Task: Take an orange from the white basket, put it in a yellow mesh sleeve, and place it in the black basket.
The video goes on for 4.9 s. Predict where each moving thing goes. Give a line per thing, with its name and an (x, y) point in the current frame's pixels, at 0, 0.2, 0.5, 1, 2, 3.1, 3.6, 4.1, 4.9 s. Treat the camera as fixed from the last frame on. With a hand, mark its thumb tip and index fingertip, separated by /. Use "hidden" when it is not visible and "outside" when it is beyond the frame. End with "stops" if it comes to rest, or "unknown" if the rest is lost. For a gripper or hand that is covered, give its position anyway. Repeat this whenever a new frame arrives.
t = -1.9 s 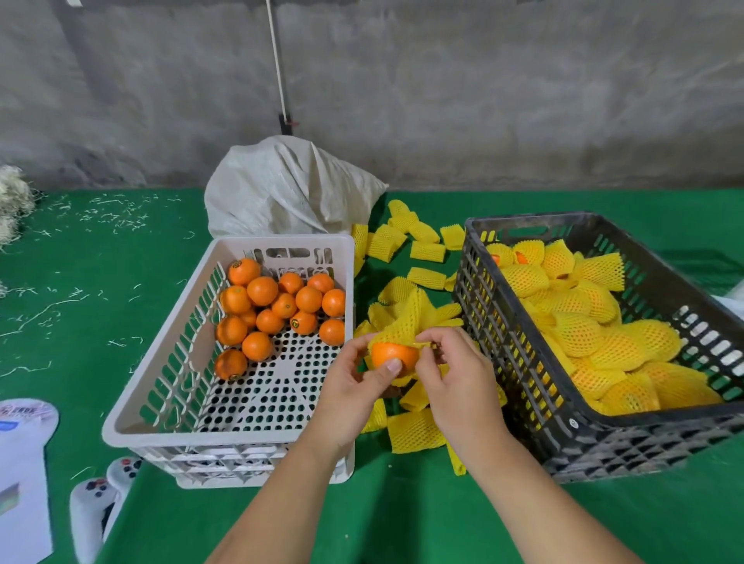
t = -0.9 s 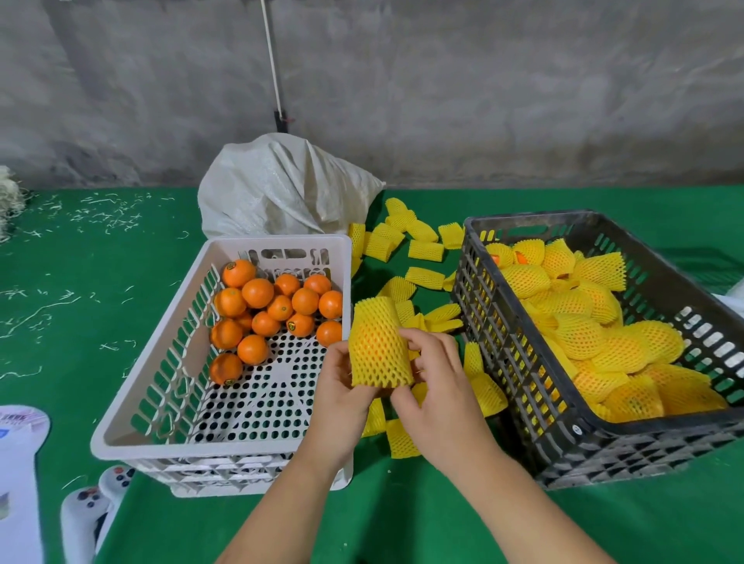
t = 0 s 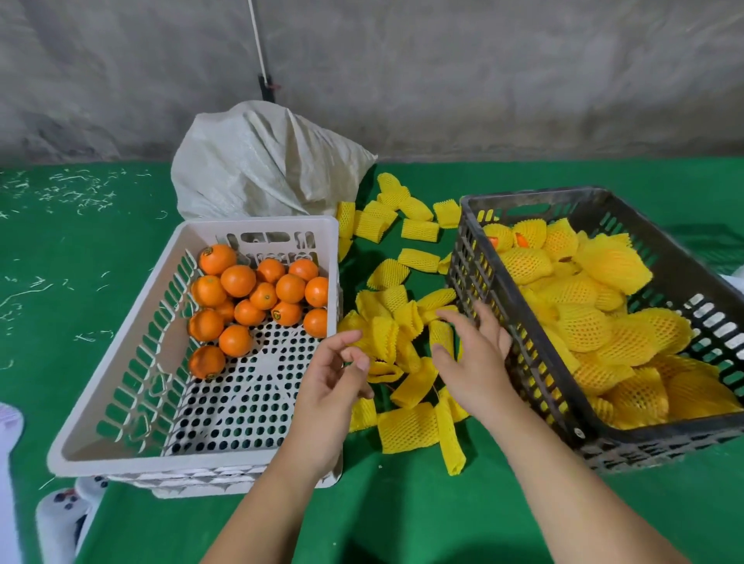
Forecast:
orange: (235, 341) (235, 341) (235, 341) (235, 341) (260, 350) (332, 362) (332, 368) (325, 365) (378, 400)
yellow mesh sleeve: hidden hidden (375, 334) (266, 278) (267, 303) (334, 314) (319, 326) (315, 321) (374, 346)
left hand: (364, 358)/(363, 334) (358, 356)/(361, 335) (345, 347)/(349, 330) (291, 321)/(318, 328) (273, 361)/(251, 348) (338, 349)/(348, 354) (339, 354)/(348, 348) (312, 344)/(340, 367) (388, 379)/(395, 371)
right hand: (432, 346)/(434, 311) (377, 395)/(376, 370) (370, 340)/(374, 330) (280, 324)/(275, 276) (284, 333)/(271, 291) (359, 356)/(356, 337) (358, 325)/(356, 316) (347, 331)/(356, 319) (391, 358)/(391, 346)

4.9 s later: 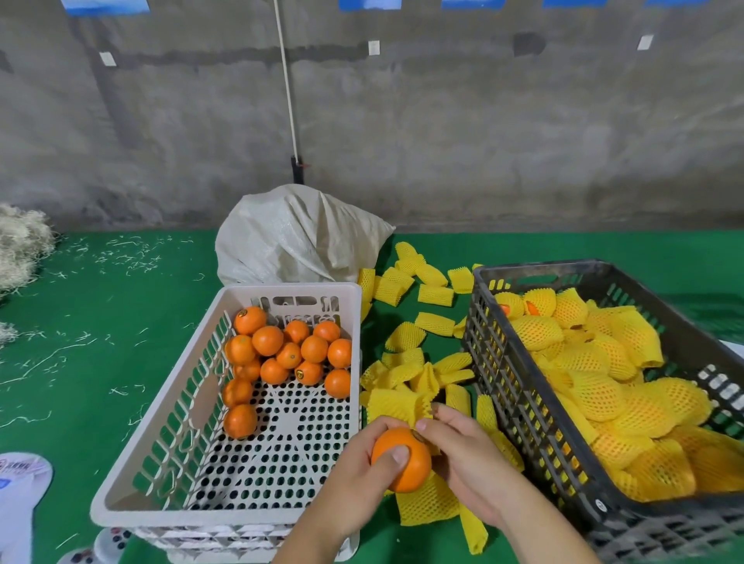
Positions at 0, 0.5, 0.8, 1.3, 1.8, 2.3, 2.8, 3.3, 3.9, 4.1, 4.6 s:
orange: (401, 459) (393, 434) (371, 418) (363, 410) (370, 415) (361, 411) (436, 409) hidden hidden hidden hidden
yellow mesh sleeve: (396, 407) (407, 385) (402, 396) (373, 378) (367, 393) (361, 402) (436, 404) hidden hidden hidden hidden
orange: (241, 421) (241, 421) (241, 421) (241, 421) (241, 421) (241, 421) (241, 421) (241, 421) (248, 421) (251, 421) (287, 390)
left hand: (411, 439)/(416, 433) (400, 425)/(405, 411) (386, 415)/(351, 379) (379, 422)/(356, 381) (373, 415)/(365, 390) (378, 436)/(351, 382) (411, 450)/(400, 394) (392, 429)/(391, 400) (264, 444)/(261, 398) (261, 421)/(239, 399) (302, 401)/(278, 380)
right hand: (412, 420)/(411, 407) (410, 410)/(408, 407) (400, 408)/(396, 404) (388, 411)/(380, 397) (392, 422)/(386, 386) (372, 459)/(394, 404) (413, 433)/(446, 396) (494, 358)/(502, 327) (392, 463)/(394, 461) (411, 461)/(429, 443) (435, 446)/(453, 424)

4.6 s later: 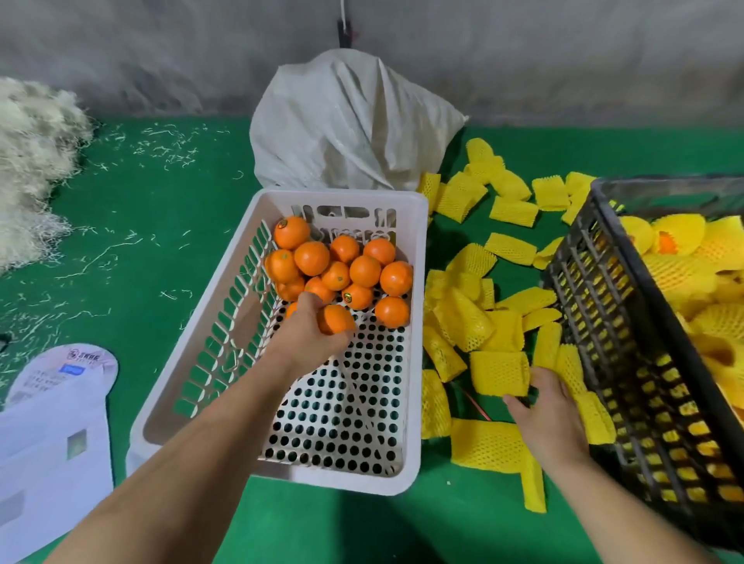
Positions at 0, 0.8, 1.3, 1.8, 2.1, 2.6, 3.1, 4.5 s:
orange: (335, 321) (466, 396) (493, 436) (478, 408) (488, 412) (471, 397) (498, 409) (480, 383)
yellow mesh sleeve: hidden (468, 322) (467, 324) (476, 330) (522, 331) (508, 337) (508, 344) (469, 343)
left hand: (351, 335)/(324, 308) (478, 402)/(473, 366) (518, 469)/(519, 405) (519, 439)/(494, 385) (528, 450)/(498, 363) (514, 429)/(478, 361) (534, 442)/(490, 386) (512, 428)/(481, 357)
right hand: (503, 398)/(527, 376) (503, 383)/(502, 374) (535, 398)/(524, 373) (542, 402)/(542, 394) (530, 414)/(532, 378) (526, 438)/(517, 416) (540, 452)/(542, 438) (528, 421)/(521, 407)

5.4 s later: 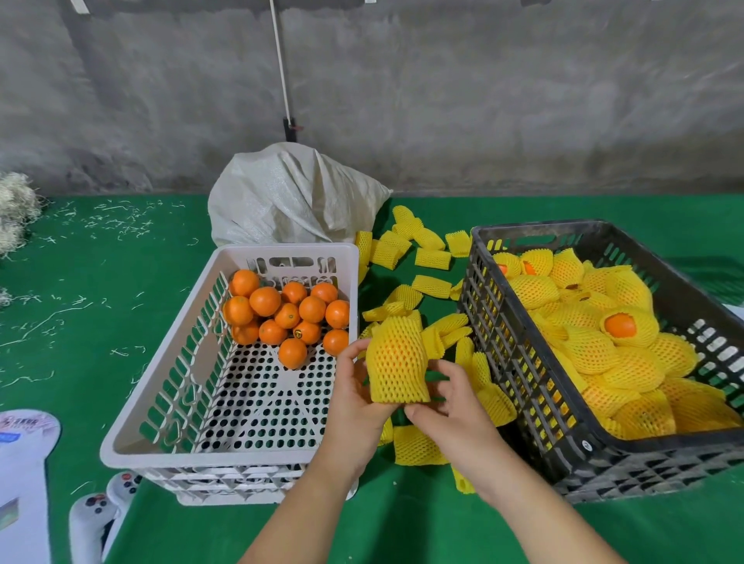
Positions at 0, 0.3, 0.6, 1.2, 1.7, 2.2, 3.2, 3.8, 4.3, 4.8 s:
orange: (396, 366) (415, 379) (511, 339) hidden hidden (558, 286) stops
yellow mesh sleeve: (396, 359) (415, 369) (507, 336) (560, 282) stops
orange: (336, 342) (336, 342) (336, 342) (336, 342) (340, 337) (335, 359) (397, 378) (376, 350) (398, 367) (395, 372)
yellow mesh sleeve: (463, 479) (463, 479) (463, 479) (463, 479) (463, 479) (419, 465) (421, 434) (420, 404) (422, 325) (431, 326)
yellow mesh sleeve: (418, 445) (418, 445) (418, 445) (418, 445) (423, 398) (448, 360) hidden hidden hidden hidden
left hand: (411, 392)/(377, 343) (425, 414)/(396, 344) (415, 392)/(381, 334) (354, 340)/(354, 328) (341, 379)/(340, 327) (341, 354)/(330, 350) (390, 350)/(401, 357) (370, 327)/(381, 329) (395, 343)/(414, 347) (403, 355)/(410, 349)
right hand: (403, 404)/(424, 361) (391, 396)/(415, 353) (486, 362)/(530, 314) (471, 315)/(488, 286) (429, 423)/(434, 395) (416, 435)/(415, 408) (426, 373)/(415, 372) (428, 408)/(426, 399) (417, 344)/(411, 338) (421, 353)/(424, 331)

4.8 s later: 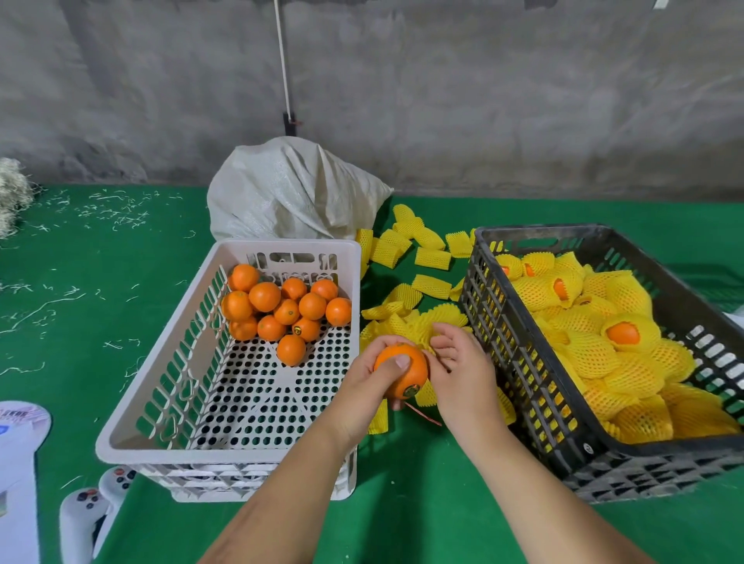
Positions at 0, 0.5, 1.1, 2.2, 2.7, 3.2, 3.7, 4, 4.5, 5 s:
orange: (400, 371) (384, 353) (376, 343) (395, 338) (467, 354) (600, 307) (600, 307) hidden hidden hidden
yellow mesh sleeve: (437, 326) (421, 328) (394, 324) (397, 335) (456, 350) (604, 308) stops
orange: (291, 350) (291, 350) (291, 350) (291, 350) (291, 350) (291, 350) (291, 350) (290, 346) (300, 363) (289, 368)
yellow mesh sleeve: hidden hidden hidden hidden hidden hidden hidden (419, 327) (318, 302) (309, 313)
left hand: (409, 354)/(415, 349) (397, 336)/(385, 313) (396, 361)/(373, 340) (395, 370)/(383, 336) (435, 384)/(416, 335) (400, 357)/(394, 328) (350, 342)/(356, 328) (296, 377)/(300, 337) (308, 366)/(294, 347) (303, 351)/(290, 349)
right hand: (425, 352)/(429, 330) (426, 365)/(423, 353) (412, 372)/(404, 358) (412, 392)/(420, 369) (441, 378)/(488, 333) (522, 348)/(553, 305) (425, 393)/(429, 381) (410, 328)/(408, 318) (309, 363)/(321, 317) (321, 347)/(319, 323)

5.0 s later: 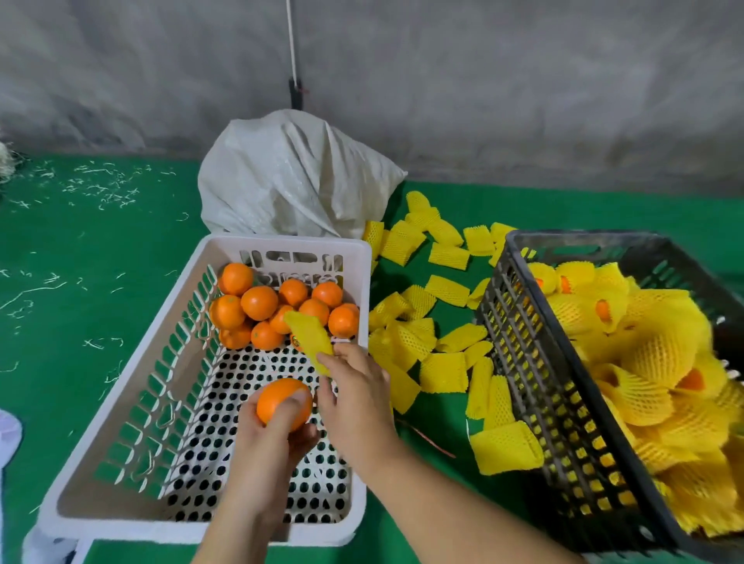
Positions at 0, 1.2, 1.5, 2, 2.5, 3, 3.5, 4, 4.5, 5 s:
orange: (284, 404) outside outside outside outside outside (664, 369) (629, 371) (650, 371) outside
yellow mesh sleeve: (309, 338) (655, 267) (740, 239) outside (714, 250) (675, 255) (615, 293) (602, 341) (641, 349) outside
left hand: (300, 390)/(285, 382) outside unknown
right hand: (323, 382)/(321, 350) outside outside outside outside outside outside outside outside (614, 391)/(631, 348)

